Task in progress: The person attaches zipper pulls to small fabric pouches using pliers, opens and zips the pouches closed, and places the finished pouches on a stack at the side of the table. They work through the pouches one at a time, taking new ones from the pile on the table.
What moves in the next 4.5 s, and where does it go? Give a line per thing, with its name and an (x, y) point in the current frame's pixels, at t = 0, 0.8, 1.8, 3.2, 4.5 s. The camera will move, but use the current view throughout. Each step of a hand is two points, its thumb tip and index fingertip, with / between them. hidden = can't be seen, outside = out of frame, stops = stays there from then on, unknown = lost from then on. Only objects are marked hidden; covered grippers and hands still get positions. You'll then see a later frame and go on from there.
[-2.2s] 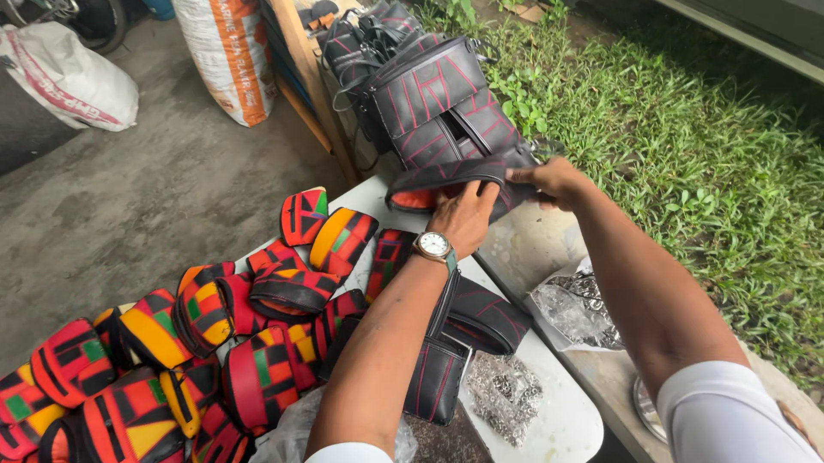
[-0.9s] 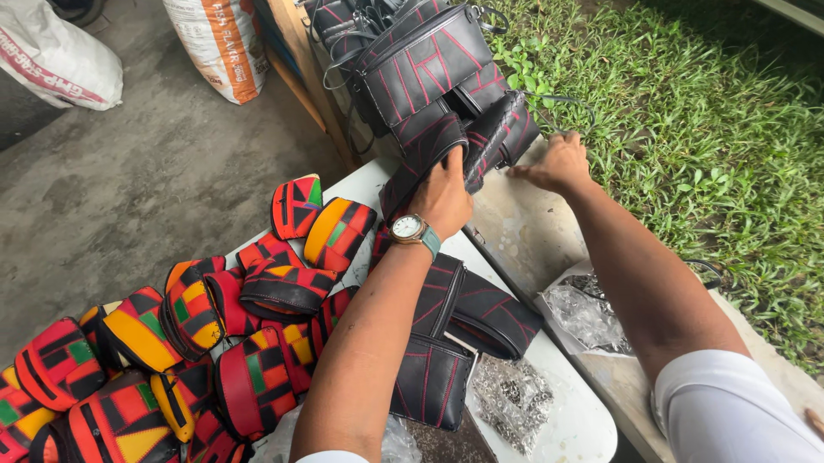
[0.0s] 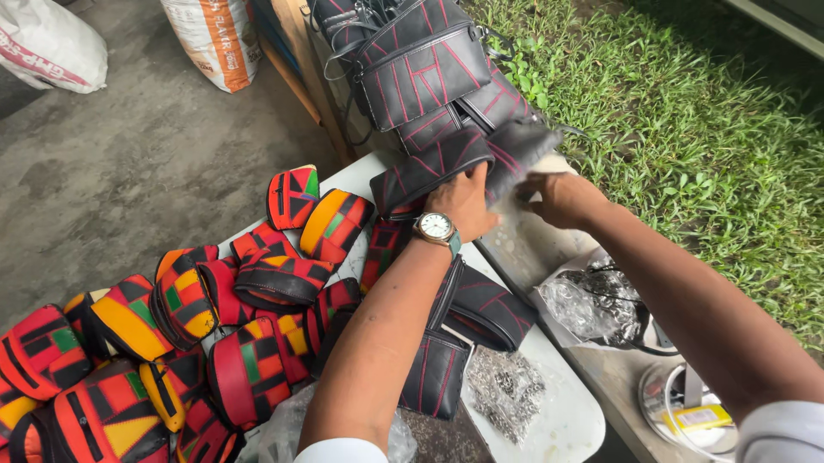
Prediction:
black pouch with red stitching: (431, 170) (360, 181) outside outside outside
black pouch with red stitching: (518, 154) (509, 201) stops
black pouch with red stitching: (434, 373) (434, 373) (434, 373) (434, 373) (416, 453)
small dark template strip: hidden (552, 259) outside outside hidden
white box of metal rivets: hidden hidden hidden outside (397, 414)
left hand: (492, 219)/(478, 155) (387, 227)/(354, 191) outside outside outside
right hand: (528, 208)/(517, 191) (571, 274)/(550, 244) outside outside (402, 382)/(408, 373)

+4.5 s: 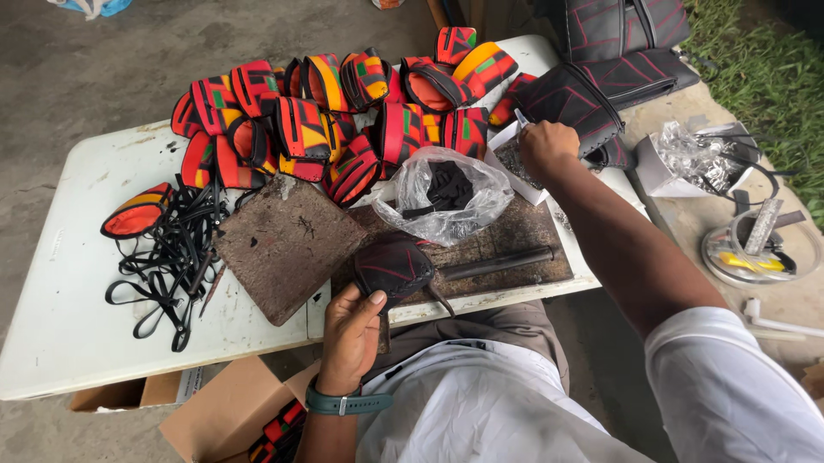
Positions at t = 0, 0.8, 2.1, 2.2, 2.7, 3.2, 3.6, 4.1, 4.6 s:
black pouch with red stitching: (393, 266) (396, 262) (392, 268) (393, 269) (419, 254) (415, 255) (410, 256) stops
clear ballpoint pen: (520, 117) hidden (386, 219) (386, 220) (440, 161) (497, 223) (435, 259) (437, 261) (537, 256)
left hand: (381, 293)/(387, 270) (377, 271)/(382, 260) (376, 262)/(396, 251) (378, 264)/(397, 251) (406, 263)/(409, 255) (400, 267)/(402, 253) (392, 263)/(398, 259) (399, 266)/(402, 255) (402, 265)/(403, 253)
right hand: (530, 139)/(532, 143) (541, 153)/(547, 138) (396, 251)/(404, 251) (395, 252)/(403, 251) (426, 197)/(419, 200) (469, 239)/(470, 248) (410, 286)/(417, 298) (417, 289)/(429, 305) (472, 265)/(480, 253)

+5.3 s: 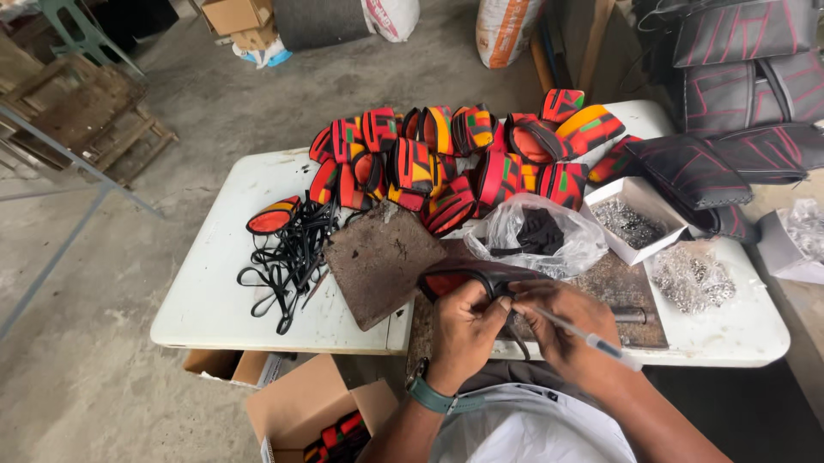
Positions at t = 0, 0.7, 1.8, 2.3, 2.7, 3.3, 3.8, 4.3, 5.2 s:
black pouch with red stitching: (479, 279) (480, 273) (479, 267) (489, 268) (498, 266) (503, 268) (487, 282) (496, 278) (485, 273)
small dark template strip: (502, 291) (504, 288) (497, 262) (497, 274) (501, 272) (505, 275) (517, 287) (513, 293) hidden
clear ballpoint pen: (582, 336) (583, 340) (625, 335) (575, 357) (579, 363) (573, 355) (616, 335) (598, 330) (518, 264)
left hand: (509, 298)/(499, 307) (513, 304)/(515, 301) (498, 276)/(492, 275) (511, 283)/(498, 293) (517, 284)/(506, 292) (519, 284)/(506, 296) (521, 301)/(514, 306) stops
right hand: (520, 310)/(524, 304) (528, 316)/(534, 305) (536, 320)/(548, 315) (529, 325)/(536, 316) (536, 326)/(540, 317) (543, 327)/(543, 321) (537, 308)/(546, 302) (547, 306)/(555, 300) (538, 307)/(545, 296)

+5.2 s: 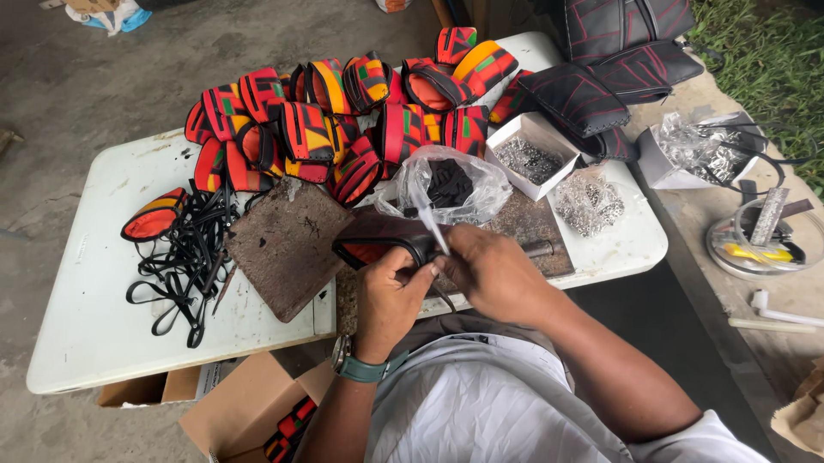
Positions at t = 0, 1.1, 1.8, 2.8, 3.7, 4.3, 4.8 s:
black pouch with red stitching: (386, 240) (372, 240) (391, 347) (430, 267) (400, 328) (369, 395) (347, 389)
clear ballpoint pen: (429, 221) (514, 130) (517, 139) (517, 139) (517, 139) hidden hidden
square brown board: (288, 247) (288, 247) (288, 247) (295, 244) (321, 291) (332, 280) (332, 280)
left hand: (434, 265)/(426, 263) (354, 259)/(362, 231) (351, 320)/(365, 308) (271, 286)/(254, 294) (323, 354)/(326, 359) (209, 304)/(201, 300) (237, 288)/(229, 276)
right hand: (444, 266)/(450, 253) (477, 217)/(472, 169) (430, 381)/(406, 359) (473, 311)/(494, 312) (444, 367)/(454, 351) (413, 420)/(408, 388) (379, 423)/(362, 392)

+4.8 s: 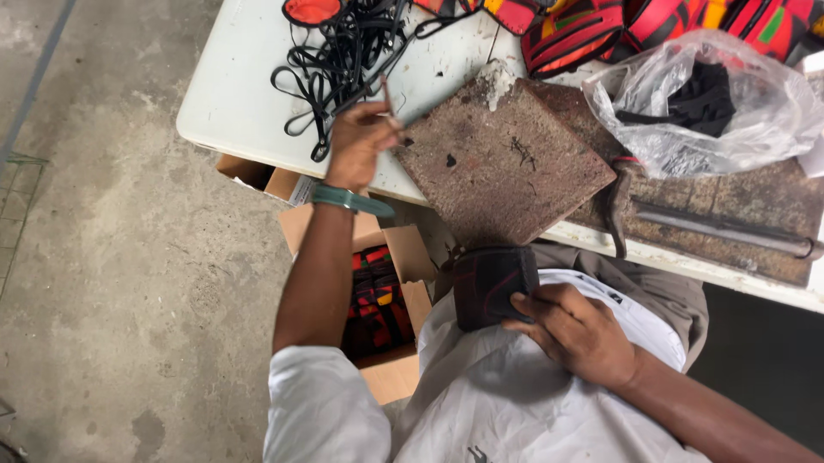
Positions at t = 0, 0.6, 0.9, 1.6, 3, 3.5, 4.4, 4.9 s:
black pouch with red stitching: (494, 286) (470, 265) (468, 262) (485, 261) (519, 274) (517, 269) (523, 273) (539, 281)
square brown board: (502, 162) (502, 162) (502, 162) (478, 157) (528, 170) stops
thin metal hole punch: (389, 105) (464, 154) (461, 154) (456, 172) (577, 205) (512, 214) (523, 221) (538, 248)
heavy metal rod: (724, 230) (724, 230) (724, 230) (724, 230) (724, 230) (724, 230) (741, 245) outside
left hand: (400, 120)/(394, 103) (471, 166)/(465, 154) (473, 164)/(461, 156) (469, 175)/(463, 171) (588, 215)/(581, 208) (528, 233)/(519, 223) (536, 239)/(528, 225) (543, 266)/(537, 254)
right hand: (512, 334)/(515, 299) (489, 311)/(470, 290) (498, 299)/(473, 281) (533, 296)/(518, 286) (555, 307)/(548, 289) (557, 301)/(543, 272) (667, 239)/(692, 216) outside

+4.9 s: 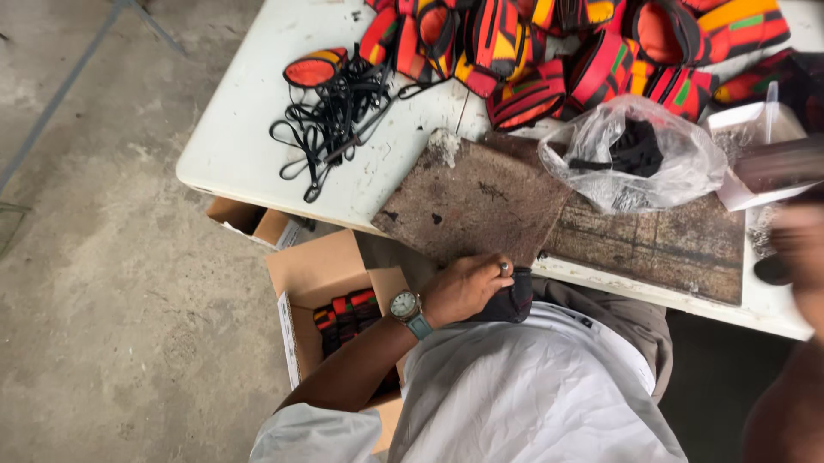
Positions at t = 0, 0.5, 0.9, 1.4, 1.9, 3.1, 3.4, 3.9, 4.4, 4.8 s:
black pouch with red stitching: (507, 298) (513, 297) (508, 292) (479, 289) (466, 275) (481, 281) (481, 280) (494, 280) (501, 288) (506, 291)
thin metal hole punch: (505, 269) (506, 271) (492, 264) (474, 229) (459, 204) (475, 237) (478, 239) (489, 247) (498, 266) (501, 264)
heavy metal rod: (779, 165) (657, 235) (680, 268) (680, 268) (680, 268) (680, 268) (680, 268) (677, 270) (582, 242) (592, 250)
left hand: (510, 285)/(504, 275) (511, 281)/(509, 276) (506, 272)/(495, 266) (483, 222)/(480, 228) (469, 206)/(465, 209) (492, 251)/(488, 251) (496, 252)/(491, 252) (504, 258)/(488, 258) (515, 269)/(503, 263) (519, 269)/(518, 258)
right hand: (736, 233)/(750, 217) (652, 251)/(665, 230) (554, 332)/(565, 285) (502, 316)/(505, 291) (504, 307)/(490, 283) (501, 302)/(490, 280) (503, 302)/(490, 279) (639, 262)/(651, 239) (619, 281)/(623, 264) (638, 286)/(632, 268)

